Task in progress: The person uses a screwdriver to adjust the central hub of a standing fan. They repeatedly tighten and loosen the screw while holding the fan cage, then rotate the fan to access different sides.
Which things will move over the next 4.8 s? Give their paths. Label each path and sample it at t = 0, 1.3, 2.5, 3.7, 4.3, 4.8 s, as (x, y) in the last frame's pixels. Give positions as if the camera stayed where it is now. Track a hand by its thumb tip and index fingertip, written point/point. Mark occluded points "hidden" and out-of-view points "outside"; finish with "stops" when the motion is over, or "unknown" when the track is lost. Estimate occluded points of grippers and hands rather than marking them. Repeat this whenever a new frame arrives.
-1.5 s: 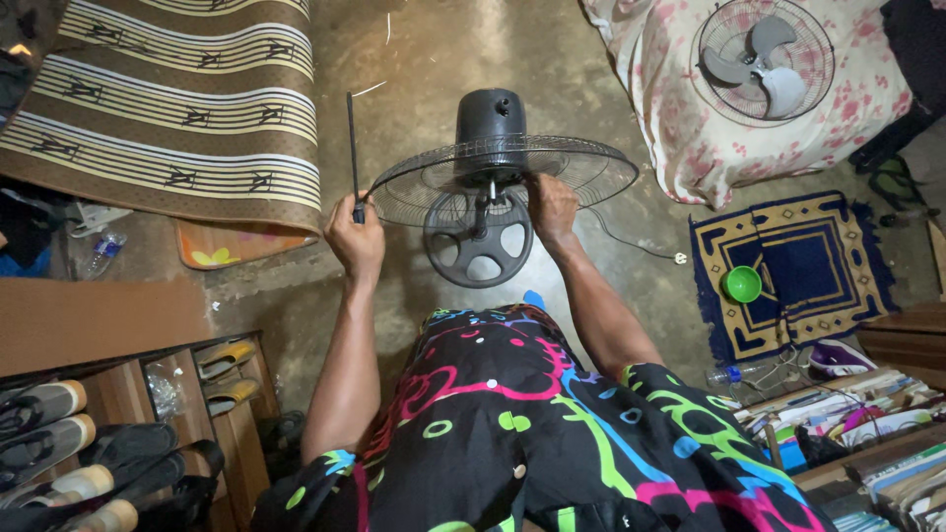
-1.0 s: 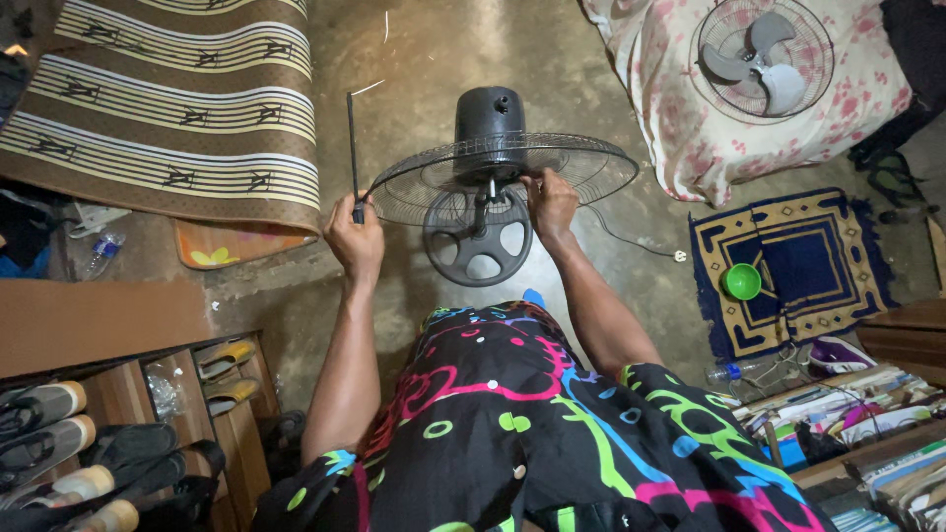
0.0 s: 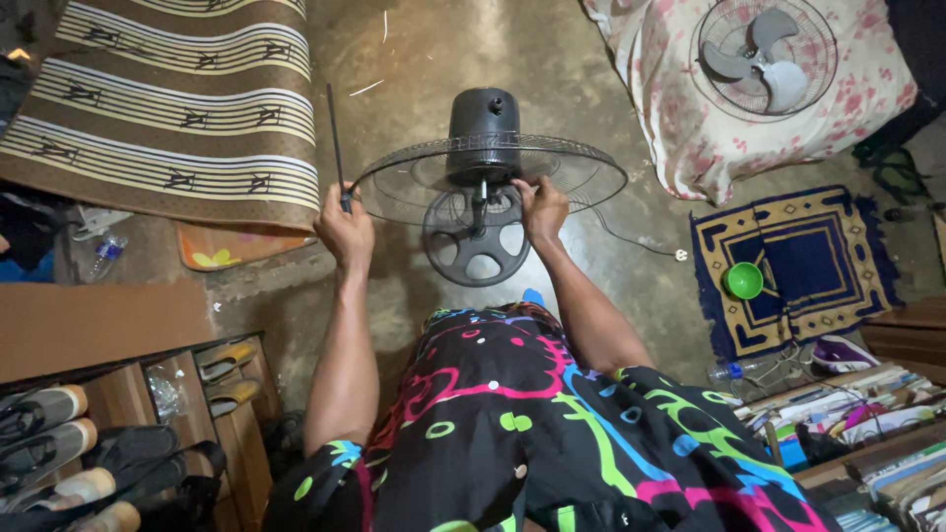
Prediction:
long black screwdriver: (338, 154) (333, 154) (337, 159) (352, 214) (392, 296) (341, 231)
left hand: (354, 189)/(350, 187) (354, 193)/(349, 189) (356, 192)/(353, 194) (380, 236)/(355, 224) (397, 279)/(390, 283) (372, 227)/(343, 219)

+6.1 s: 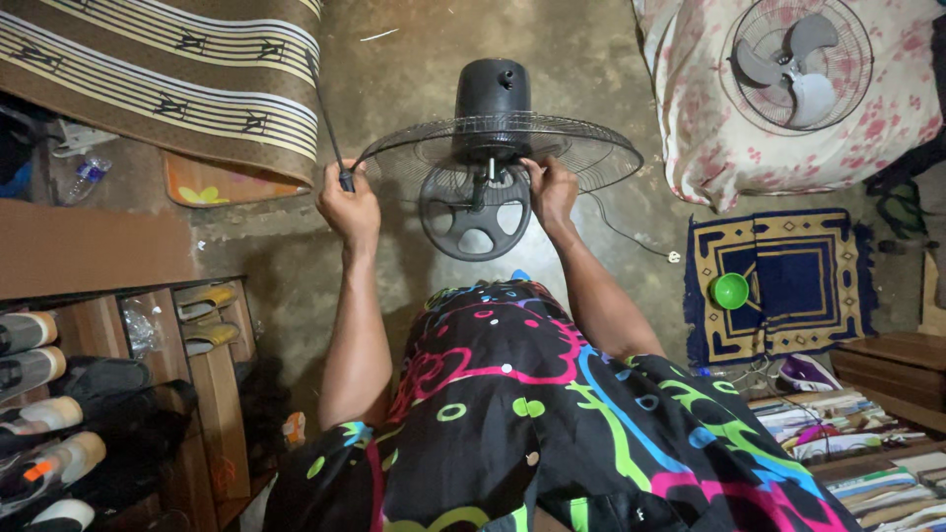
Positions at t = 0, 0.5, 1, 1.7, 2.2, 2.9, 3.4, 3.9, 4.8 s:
long black screwdriver: (331, 133) (336, 135) (339, 156) (331, 148) (328, 147) (345, 128) (343, 104) (339, 92) (334, 109)
left hand: (361, 163)/(354, 167) (366, 167)/(359, 168) (362, 174)/(355, 178) (359, 177)/(350, 176) (356, 176)/(347, 176) (364, 167)/(354, 167) (361, 147)/(355, 148) (358, 135)/(350, 137) (371, 149)/(348, 147)

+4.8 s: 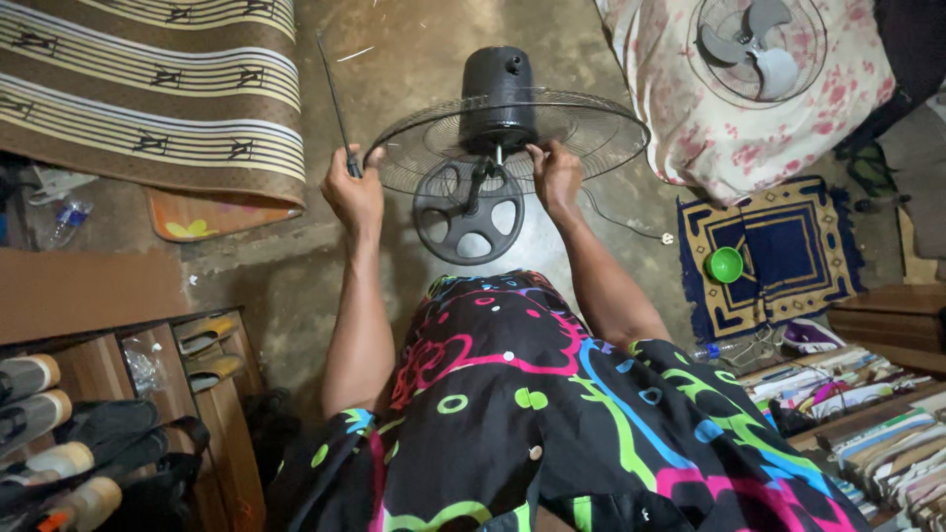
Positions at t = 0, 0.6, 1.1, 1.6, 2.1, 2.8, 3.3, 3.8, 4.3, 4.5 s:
black standing fan with wire cage: (498, 130) (479, 139) (464, 152) (464, 154) (466, 157) (464, 159) stops
long black screwdriver: (338, 115) (420, 174) (478, 216) (477, 213) (478, 212) (482, 220) (482, 217) (488, 218) (496, 220) (505, 235)
left hand: (378, 151)/(356, 151) (444, 273)/(436, 286) (470, 247)/(465, 247) (468, 243)/(463, 240) (469, 243)/(464, 239) (488, 252)/(479, 252) (484, 255)/(475, 241) (494, 257)/(484, 240) (505, 255)/(492, 241) (501, 253)/(517, 249)
right hand: (528, 146)/(540, 153) (514, 150)/(528, 159) (497, 164)/(501, 172) (496, 163)/(497, 168) (501, 167)/(501, 170) (502, 171)/(497, 173) stops

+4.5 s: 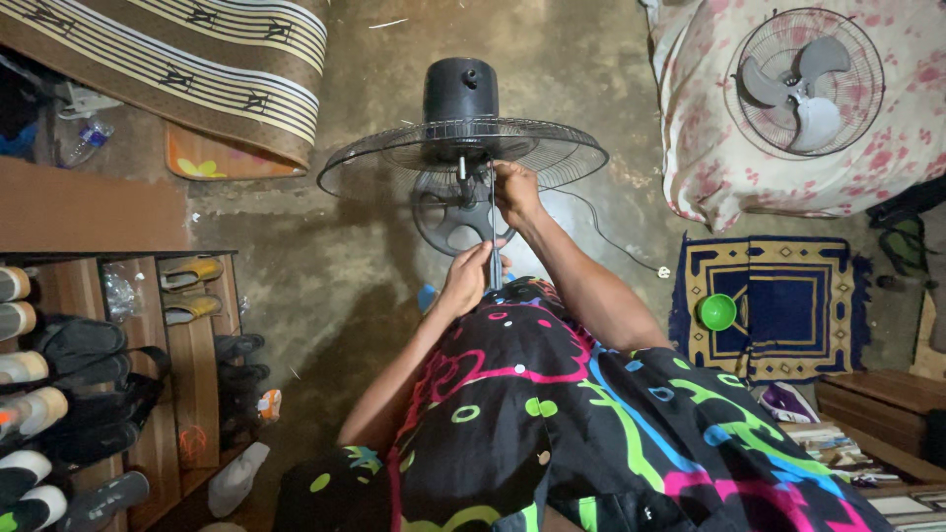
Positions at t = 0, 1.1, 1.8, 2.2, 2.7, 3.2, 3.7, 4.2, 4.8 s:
black standing fan with wire cage: (463, 143) (464, 138) (464, 136) (461, 136) (465, 140) (472, 137) stops
left hand: (486, 246)/(503, 245) (489, 249)/(500, 241) (487, 244)/(502, 243) (507, 254)/(496, 243) (502, 253)/(483, 241) (384, 198)/(330, 187) (339, 159)/(339, 164) (337, 144)/(334, 143) (335, 143)/(333, 140)

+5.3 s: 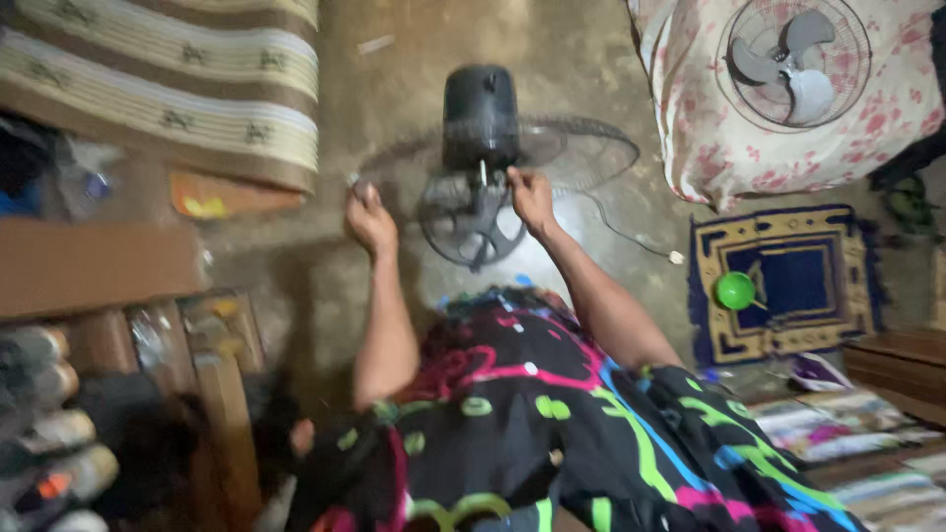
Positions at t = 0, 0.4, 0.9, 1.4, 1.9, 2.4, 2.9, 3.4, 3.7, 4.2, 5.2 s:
black standing fan with wire cage: (482, 148) (479, 157) (481, 158) (490, 152) (512, 148) (534, 135) (525, 134) (534, 128) (547, 138) (532, 130) (518, 122)
long black screwdriver: (491, 229) (495, 240) (514, 258) (481, 237) (372, 151) (399, 142) (426, 133) (452, 124) (489, 67) (466, 48) (457, 77)
left hand: (370, 185)/(368, 190) (363, 193)/(362, 195) (365, 189)/(362, 191) (486, 262)/(487, 250) (409, 180)/(366, 142) (435, 199)/(431, 181) (458, 229)/(449, 207) (448, 175)/(460, 136) (511, 63)/(501, 78) (487, 89)/(485, 87) (472, 107)/(461, 105)
right hand: (511, 174)/(508, 186) (502, 180)/(502, 194) (514, 204)/(509, 221) (486, 206)/(475, 222) (513, 169)/(510, 180) (540, 156)/(536, 170) (536, 157)/(541, 174) (542, 155)/(546, 171) (558, 166)/(557, 176) (544, 155)/(537, 173) (544, 198)/(534, 187)

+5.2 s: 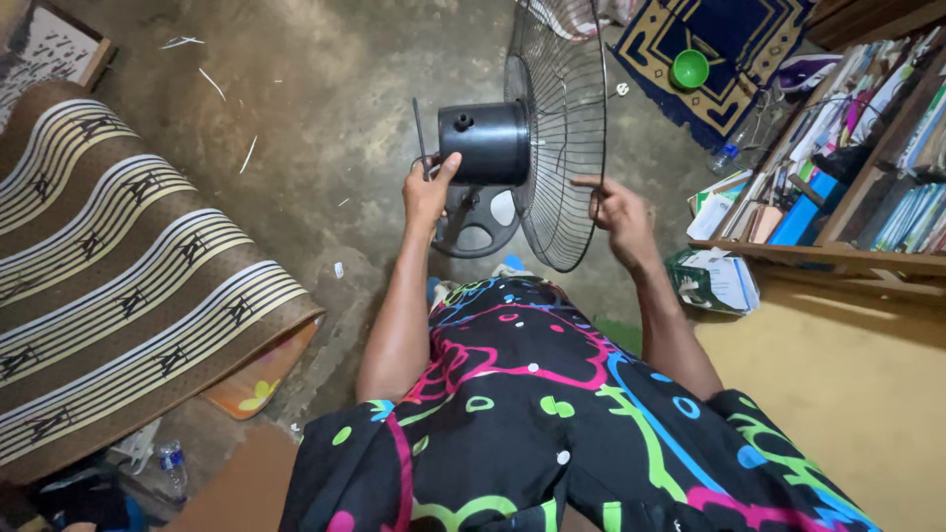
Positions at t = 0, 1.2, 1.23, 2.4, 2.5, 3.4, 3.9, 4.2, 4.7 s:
black standing fan with wire cage: (517, 145) (506, 134) (509, 134) (500, 107) (499, 108) (492, 99) stops
long black screwdriver: (421, 142) (399, 163) (407, 157) hidden hidden hidden hidden hidden hidden
left hand: (457, 157)/(442, 158) (445, 171)/(428, 166) (451, 169)/(432, 155) (480, 143)/(464, 73) (481, 145)/(464, 75) (480, 135)/(458, 64) (482, 123)/(468, 59) (483, 120)/(470, 55) (488, 131)/(470, 56)
right hand: (605, 198)/(579, 186) (543, 247)/(548, 215) (537, 248)/(543, 218) (499, 242)/(507, 231) (501, 246)/(503, 225) (486, 246)/(494, 236) (480, 242)/(486, 218) (483, 243)/(487, 210) (482, 247)/(485, 209)

